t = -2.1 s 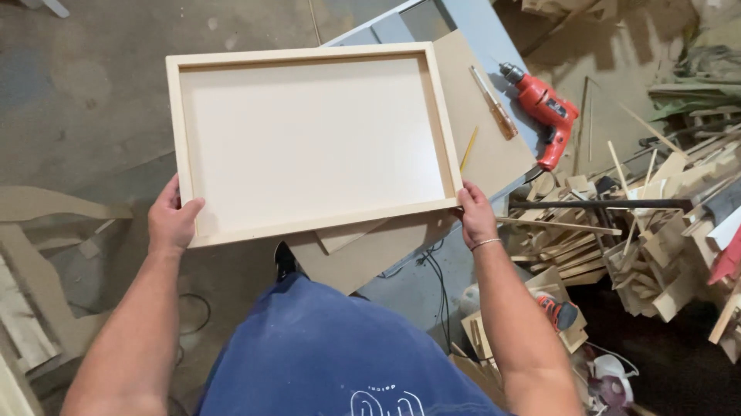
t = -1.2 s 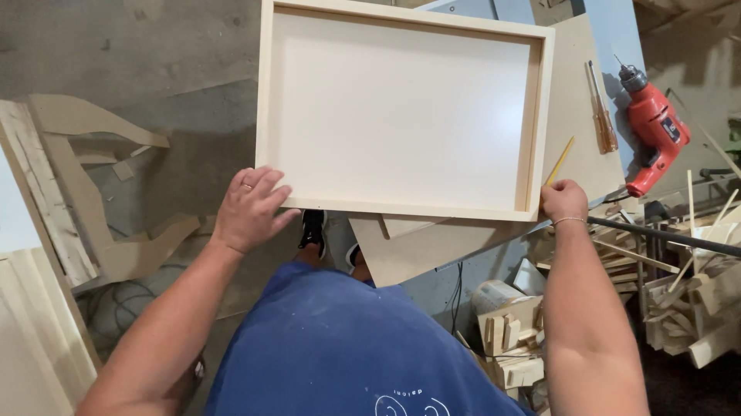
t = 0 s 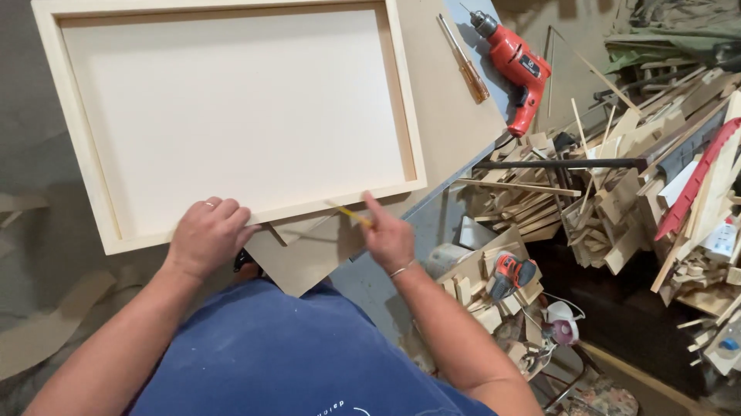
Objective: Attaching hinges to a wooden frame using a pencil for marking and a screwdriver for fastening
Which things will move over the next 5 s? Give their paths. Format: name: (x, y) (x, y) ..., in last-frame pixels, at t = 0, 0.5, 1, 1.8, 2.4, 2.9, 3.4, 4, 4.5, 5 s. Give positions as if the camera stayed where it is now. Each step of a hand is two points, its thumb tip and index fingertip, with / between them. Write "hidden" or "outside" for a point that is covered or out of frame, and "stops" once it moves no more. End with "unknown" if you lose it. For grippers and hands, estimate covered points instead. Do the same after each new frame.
shallow wooden box with white panel and hinged frame lid: (237, 116) (245, 118) (249, 118) (284, 115) (295, 117) (288, 132) (287, 133) (290, 145) (296, 142) (313, 126)
yellow screwdriver: (353, 215) (406, 163) (456, 115) (468, 127) stops
short pine plank: (299, 229) (299, 229) (299, 229) (340, 209) (359, 213) (427, 263) (594, 168) outside outside outside
left hand: (255, 227)/(240, 224) (215, 237)/(190, 219) (105, 208)/(119, 219) (156, 219)/(154, 236) (176, 232)/(177, 239) (206, 249)/(205, 261) (230, 256)/(225, 262) (232, 268)/(229, 278) (239, 272)/(236, 281) (224, 240)/(216, 248)
right hand: (363, 221)/(366, 194) (416, 197)/(416, 183) (457, 128)/(466, 116) (422, 149)/(422, 158) (387, 239)/(377, 187) (447, 316)/(460, 278) (545, 227)/(591, 204) outside outside (389, 22)/(397, 14)

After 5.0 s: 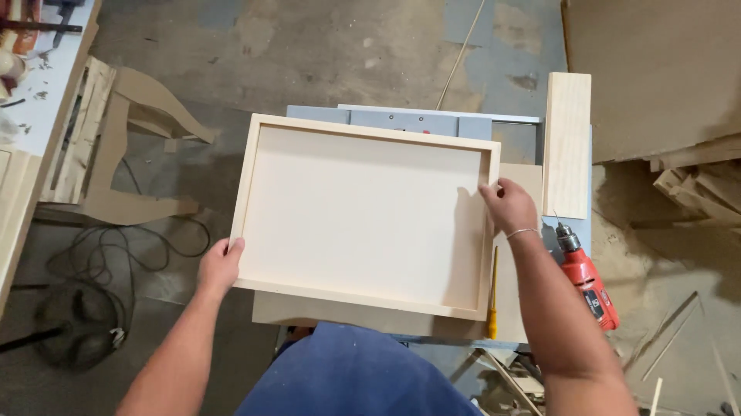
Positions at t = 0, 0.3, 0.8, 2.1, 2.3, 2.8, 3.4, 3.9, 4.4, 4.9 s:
shallow wooden box with white panel and hinged frame lid: (366, 215) (365, 211) (351, 231) (301, 276) (295, 279) (344, 226) (351, 217) (360, 218) (356, 219) (348, 227)
yellow screwdriver: (493, 300) (493, 300) (493, 300) (493, 300) (493, 300) (493, 300) (493, 300) (508, 297) (515, 325) (382, 359)
left hand: (244, 240)/(238, 241) (245, 208)/(238, 202) (216, 252)/(212, 238) (130, 228)/(133, 208) (114, 256)/(99, 219) (224, 240)/(223, 237) (244, 219)/(243, 224) (238, 296)/(223, 265) (237, 299)/(234, 289) (248, 299)/(240, 290)
right hand: (477, 187)/(492, 186) (495, 184)/(499, 191) (531, 202)/(524, 221) (612, 309)/(623, 294) (597, 298)/(599, 283) (507, 259)/(505, 255) (493, 255)/(496, 253) (504, 321)/(512, 317) (499, 337)/(500, 331) (383, 382)/(384, 375)

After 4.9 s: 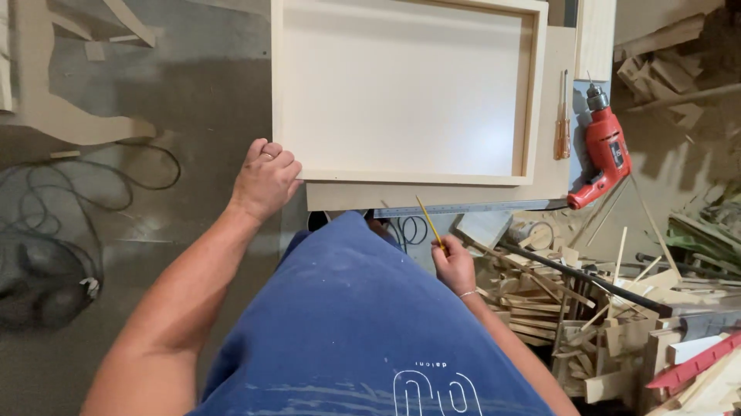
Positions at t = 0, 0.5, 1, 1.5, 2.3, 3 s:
yellow screwdriver: (433, 229) (423, 226) (465, 199) (488, 172) (466, 179) (466, 180)
left hand: (298, 183)/(290, 173) (295, 179)/(289, 173) (303, 174)/(298, 168) (330, 170)/(326, 163) (347, 170)/(342, 160) (327, 172)/(323, 160)
right hand: (436, 248)/(435, 243) (428, 249)/(425, 241) (459, 230)/(456, 222) (482, 206)/(481, 200) (461, 213)/(459, 207) (461, 214)/(460, 206)

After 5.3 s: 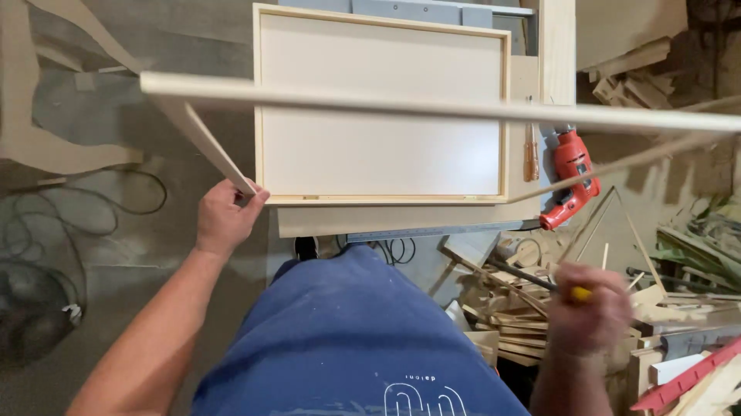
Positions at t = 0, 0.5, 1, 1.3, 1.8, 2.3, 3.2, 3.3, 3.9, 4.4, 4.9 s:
shallow wooden box with white panel and hinged frame lid: (382, 121) (366, 141) (364, 152) (372, 162) (358, 169) (380, 134) (372, 130) (373, 128) (370, 125) (371, 121) (370, 118)
yellow screwdriver: (579, 294) (577, 283) (576, 271) (545, 329) (432, 373) (412, 331) (307, 197) (305, 190) (302, 178) (293, 168) (297, 161)
left hand: (263, 193)/(259, 195) (262, 239)/(254, 226) (233, 263)/(247, 270) (242, 266)/(250, 274) (259, 258)/(259, 266) (270, 242)/(273, 248) (271, 186)/(269, 201) (273, 187)/(270, 203) stops

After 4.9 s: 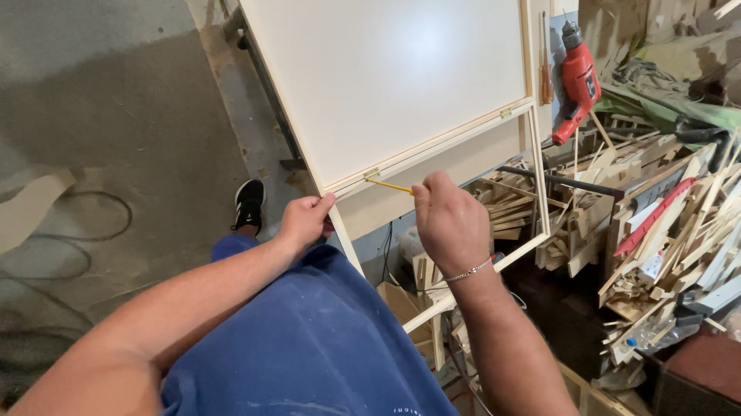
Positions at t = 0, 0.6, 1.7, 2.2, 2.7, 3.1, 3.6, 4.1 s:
shallow wooden box with white panel and hinged frame lid: (411, 92) (408, 91) (405, 89) (407, 87) (401, 84) (397, 79) (400, 80) (406, 88)
yellow screwdriver: (401, 188) (399, 192) (396, 193) (403, 193) (403, 195) (410, 196) (442, 235) (451, 235)
left hand: (332, 197)/(334, 214) (332, 197)/(332, 214) (327, 192)/(323, 207) (365, 180)/(365, 176) (357, 175)/(360, 176) (358, 179)/(360, 175) (366, 186)/(364, 176) (385, 205)/(381, 205)
right hand: (413, 190)/(426, 191) (411, 200)/(416, 197) (409, 207)/(413, 199) (420, 199)/(425, 195) (412, 201)/(421, 196) (418, 208)/(420, 200) (463, 244)/(458, 242) (471, 245)/(466, 241)

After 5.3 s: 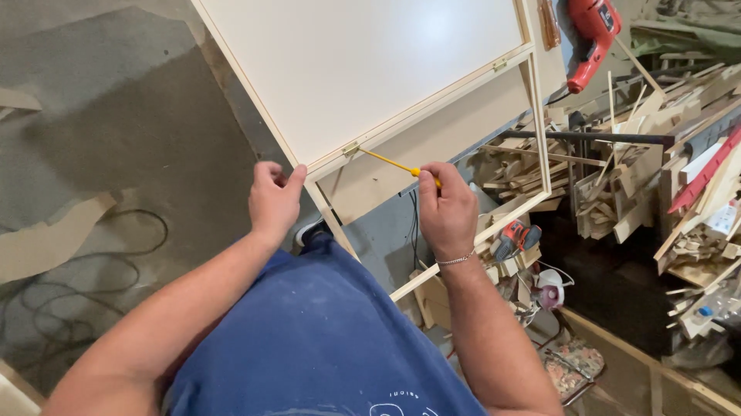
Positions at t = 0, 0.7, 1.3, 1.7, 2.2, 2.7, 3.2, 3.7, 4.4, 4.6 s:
yellow screwdriver: (403, 168) (400, 167) (403, 170) (395, 166) (387, 160) (381, 157) stops
left hand: (306, 171)/(287, 174) (308, 176)/(313, 193) (308, 172)/(316, 186) (303, 168)/(319, 187) (306, 168)/(319, 186) (310, 171)/(317, 185) (306, 174)/(309, 184) (319, 175)/(314, 169) (325, 171)/(318, 168) (323, 169)/(319, 166)
right hand: (425, 171)/(422, 171) (421, 171)/(418, 173) (425, 172)/(422, 173) (420, 169)/(418, 169) (406, 160)/(406, 162) (396, 158)/(407, 162) (398, 156)/(411, 158) (396, 157)/(414, 160) (394, 155)/(406, 149) (398, 151)/(407, 151)

